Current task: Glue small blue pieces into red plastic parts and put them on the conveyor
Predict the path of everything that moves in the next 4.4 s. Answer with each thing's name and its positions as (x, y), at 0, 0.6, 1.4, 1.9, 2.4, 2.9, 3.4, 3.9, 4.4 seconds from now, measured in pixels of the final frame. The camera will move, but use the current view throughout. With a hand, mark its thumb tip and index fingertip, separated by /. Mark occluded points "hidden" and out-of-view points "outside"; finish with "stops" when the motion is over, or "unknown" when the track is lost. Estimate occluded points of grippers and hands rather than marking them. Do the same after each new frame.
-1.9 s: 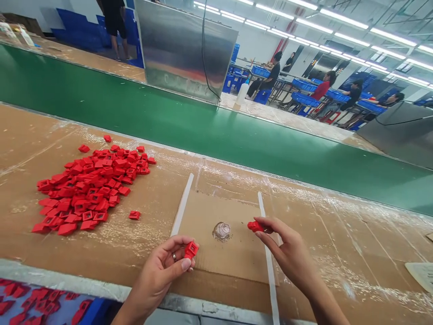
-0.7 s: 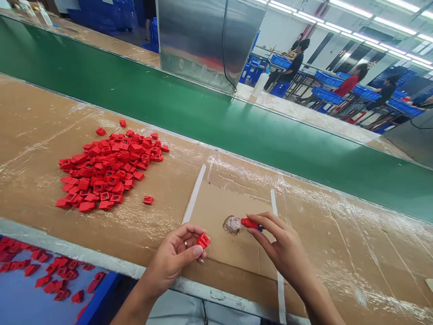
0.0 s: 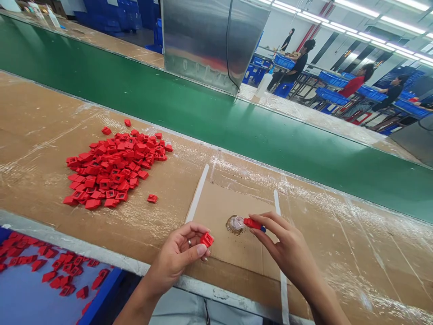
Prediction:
red hollow plastic cap: (208, 240) (207, 240) (208, 244) (208, 246) (208, 246) (209, 246) (211, 252) (212, 252) (216, 249)
red plastic part with blue tip: (254, 224) (255, 221) (260, 224) (223, 243) (220, 244) (221, 247) (221, 252) (222, 254) (226, 249)
left hand: (208, 246)/(208, 234) (208, 250)/(207, 236) (211, 254)/(210, 238) (212, 256)/(209, 240) (211, 256)/(209, 240) (212, 257)/(210, 242) (213, 258)/(216, 258) (213, 258)/(213, 261) (222, 259)/(221, 247)
right hand: (254, 226)/(248, 220) (256, 224)/(250, 215) (258, 230)/(254, 221) (225, 251)/(222, 236) (221, 252)/(219, 237) (220, 253)/(217, 240) (220, 257)/(215, 248) (222, 257)/(216, 253) (230, 252)/(223, 239)

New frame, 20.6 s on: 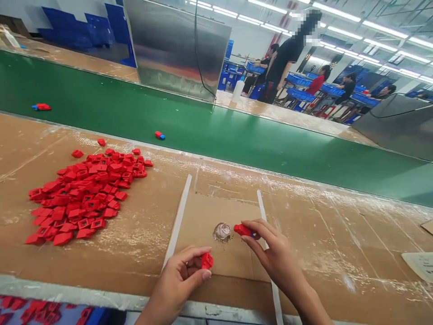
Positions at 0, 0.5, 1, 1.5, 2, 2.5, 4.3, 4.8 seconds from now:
red hollow plastic cap: (207, 261) (206, 266) (204, 266) (202, 266) (202, 267) (203, 269) hidden hidden
red plastic part with blue tip: (245, 231) (238, 231) (237, 228) (233, 255) (216, 265) (214, 268) hidden hidden
left hand: (210, 269)/(212, 249) (210, 276)/(213, 251) (209, 276)/(211, 254) (205, 275)/(209, 253) (207, 277)/(210, 255) (208, 275)/(212, 255) (236, 307)/(229, 282) (136, 173)/(136, 172)
right hand: (245, 234)/(241, 226) (239, 235)/(234, 227) (238, 232)/(233, 223) (236, 260)/(231, 245) (217, 273)/(213, 254) (214, 277)/(209, 259) unknown

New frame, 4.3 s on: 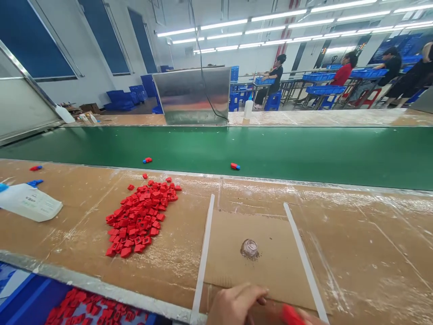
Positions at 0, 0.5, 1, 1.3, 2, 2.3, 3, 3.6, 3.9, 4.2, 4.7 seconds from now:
red hollow plastic cap: hidden hidden hidden hidden (175, 231) (195, 241) (225, 261) (228, 270) stops
red plastic part with blue tip: (235, 166) (235, 166) (235, 166) (241, 168) (303, 239) (301, 242) (294, 249) (248, 238) (244, 239) (243, 241) (238, 237)
left hand: (272, 324)/(263, 298) (171, 196)/(172, 196) (172, 194)/(173, 191) (169, 208)/(177, 207) (178, 231)/(178, 230) (198, 242)/(199, 235) (227, 264)/(229, 251) (228, 277)/(229, 262) stops

